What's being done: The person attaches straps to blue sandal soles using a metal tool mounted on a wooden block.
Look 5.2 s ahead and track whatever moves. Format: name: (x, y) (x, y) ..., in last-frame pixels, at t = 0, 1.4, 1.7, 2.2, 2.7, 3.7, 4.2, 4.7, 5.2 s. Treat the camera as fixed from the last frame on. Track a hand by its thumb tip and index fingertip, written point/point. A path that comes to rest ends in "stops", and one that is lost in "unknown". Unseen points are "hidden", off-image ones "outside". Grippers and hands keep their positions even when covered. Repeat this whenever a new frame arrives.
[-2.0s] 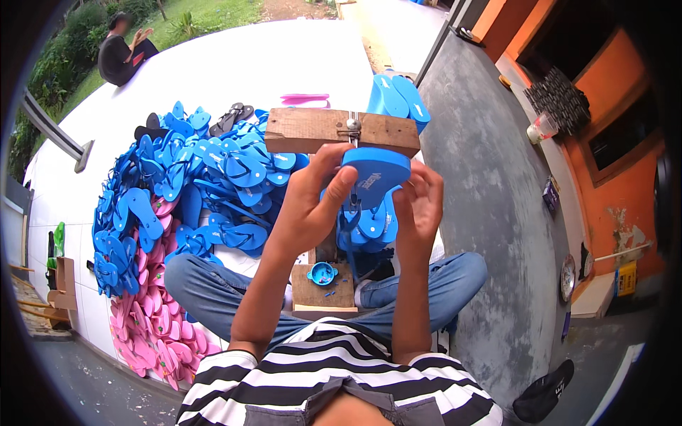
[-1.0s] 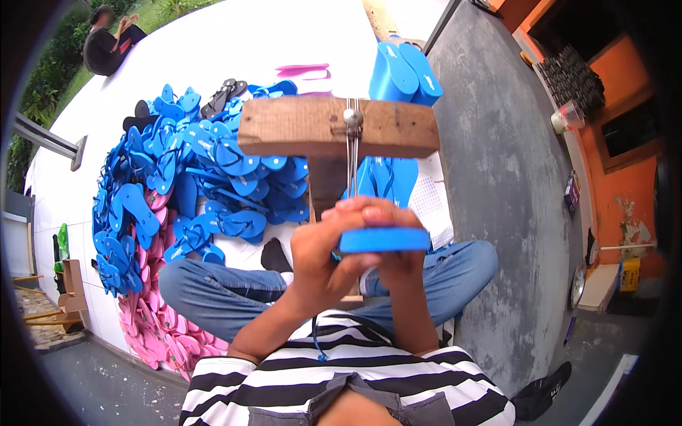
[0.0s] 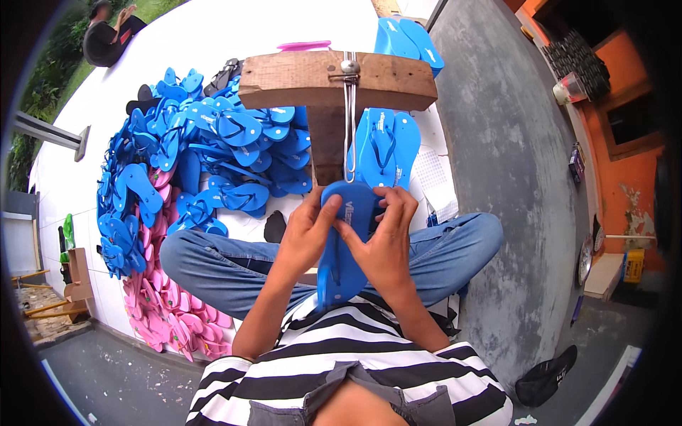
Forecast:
blue flip-flop with strap: (345, 240) (334, 207) (346, 212) (332, 199) (333, 84) (332, 102) (328, 104) (330, 112) (334, 134)
left hand: (335, 199)/(339, 199) (328, 223)/(316, 185) (352, 249)/(305, 198) (355, 225)/(311, 196) (345, 93)/(307, 44) (362, 197)/(360, 189) (308, 174)/(302, 161) (337, 78)/(328, 65) (339, 116)/(326, 96)
right hand: (342, 224)/(377, 192) (359, 217)/(365, 196) (372, 211)/(379, 192) (359, 197)/(375, 186) (354, 119)/(366, 131) (369, 179)/(373, 168) (370, 173)/(352, 166) (370, 142)/(353, 147) (373, 122)/(355, 97)

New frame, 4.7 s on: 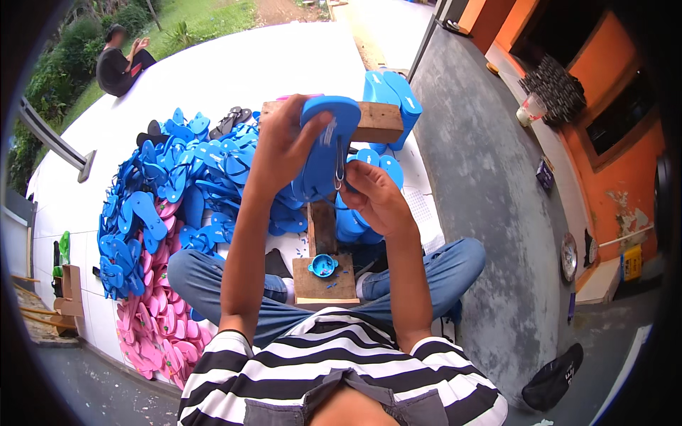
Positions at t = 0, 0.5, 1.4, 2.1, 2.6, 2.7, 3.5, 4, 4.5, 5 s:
blue flip-flop with strap: (323, 147) (325, 160) (326, 178) (339, 268) (307, 256) (313, 262) (286, 245) (289, 222) (290, 225) (297, 243)
blue flip-flop with strap: (369, 163) (369, 163) (369, 163) (369, 163) (369, 163) (369, 163) (365, 220) (327, 255) (307, 248) (299, 234)
left hand: (328, 120)/(321, 111) (329, 148)/(320, 134) (333, 174)/(310, 166) (346, 298)/(342, 290) (319, 264)/(307, 242) (315, 258)/(307, 240) (265, 278)/(263, 265) (303, 276)/(288, 256) (308, 284)/(293, 261) (301, 291)/(292, 266)
right hand: (353, 169)/(341, 174) (354, 152)/(341, 135) (355, 173)/(342, 159) (344, 275)/(355, 251) (327, 270)/(326, 240) (329, 268)/(325, 242) (353, 261)/(392, 230) (344, 318)/(350, 269) (319, 309)/(324, 266) (316, 285)/(317, 247)

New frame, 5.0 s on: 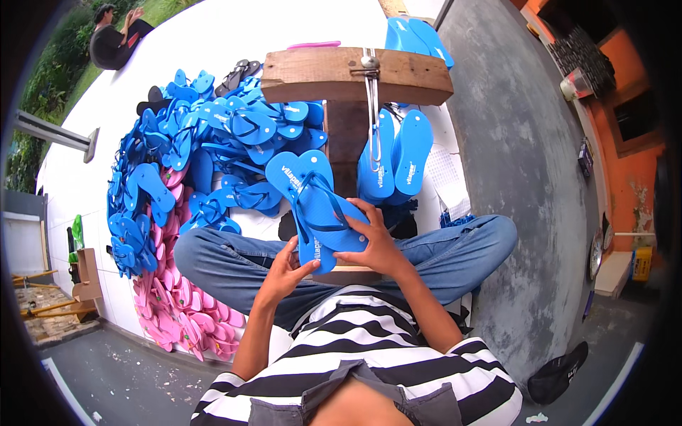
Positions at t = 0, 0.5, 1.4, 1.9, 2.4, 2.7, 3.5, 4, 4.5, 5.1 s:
blue flip-flop with strap: (317, 211) (307, 208) (234, 101) hidden hidden hidden hidden hidden hidden hidden
blue flip-flop with strap: (320, 208) (283, 195) hidden hidden hidden hidden hidden hidden hidden hidden
blue sandal sole: (377, 157) (377, 157) (380, 148) (392, 180) (372, 199) (364, 179) (361, 118) (327, 95) stops
blue sandal sole: (412, 152) (412, 152) (412, 152) (412, 152) (412, 152) (412, 152) (415, 151) (416, 151) (415, 151) (376, 206)
left hand: (321, 264)/(311, 235) (309, 256)/(303, 237) (283, 143)/(268, 130) (351, 186)/(350, 168) (365, 233)/(371, 212) (363, 209)/(341, 182) (360, 131)/(336, 97) (329, 156)/(314, 134) (366, 193)/(361, 181) (359, 226)/(367, 204)
right hand: (337, 258)/(339, 216) (311, 254)/(314, 211) (371, 178)/(396, 160) (370, 221)/(406, 195) (379, 223)/(391, 199) (380, 197)/(396, 172) (383, 143)/(407, 108) (411, 148)/(436, 139) (407, 178)/(441, 170) (377, 232)/(396, 205)

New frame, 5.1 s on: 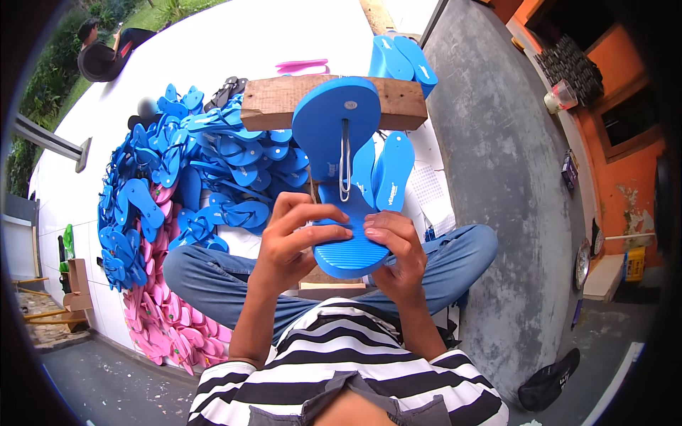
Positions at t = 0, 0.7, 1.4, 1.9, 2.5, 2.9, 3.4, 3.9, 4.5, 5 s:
blue sandal sole: (350, 231) (358, 165) (352, 131) stops
blue sandal straps: hidden hidden hidden hidden hidden hidden (382, 225) (409, 230) (451, 252) (384, 227)
left hand: (338, 247)/(344, 227) (339, 211)/(317, 179) (330, 173)/(310, 155) (335, 249)/(330, 231) (341, 240)/(340, 231) (346, 239)/(345, 231) (378, 239)/(377, 221) (384, 259)/(382, 250) (401, 235)/(399, 225) (363, 225)/(363, 212)
right hand: (355, 253)/(372, 229) (358, 212)/(387, 169) (345, 180)/(365, 154) (362, 238)/(366, 238) (366, 227)/(366, 224) (368, 233)/(370, 229) (386, 229)/(387, 225) (441, 209)/(429, 206) (483, 244)/(456, 233) (390, 226)/(389, 221)

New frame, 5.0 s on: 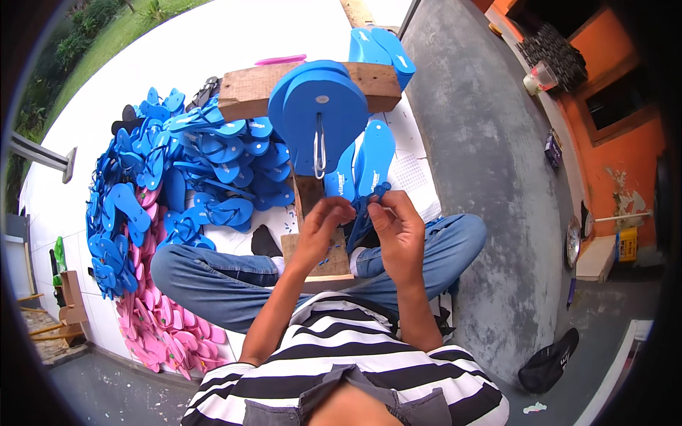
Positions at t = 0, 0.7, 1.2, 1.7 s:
blue sandal straps: (364, 213) (308, 309) (319, 235) (305, 214)
left hand: (344, 213)/(343, 201) (250, 302)/(257, 308) (338, 266)/(339, 242) (309, 213)/(316, 215)
right hand: (369, 209)/(368, 205) (361, 298)/(363, 297) (328, 204)/(314, 204) (327, 250)/(330, 232)

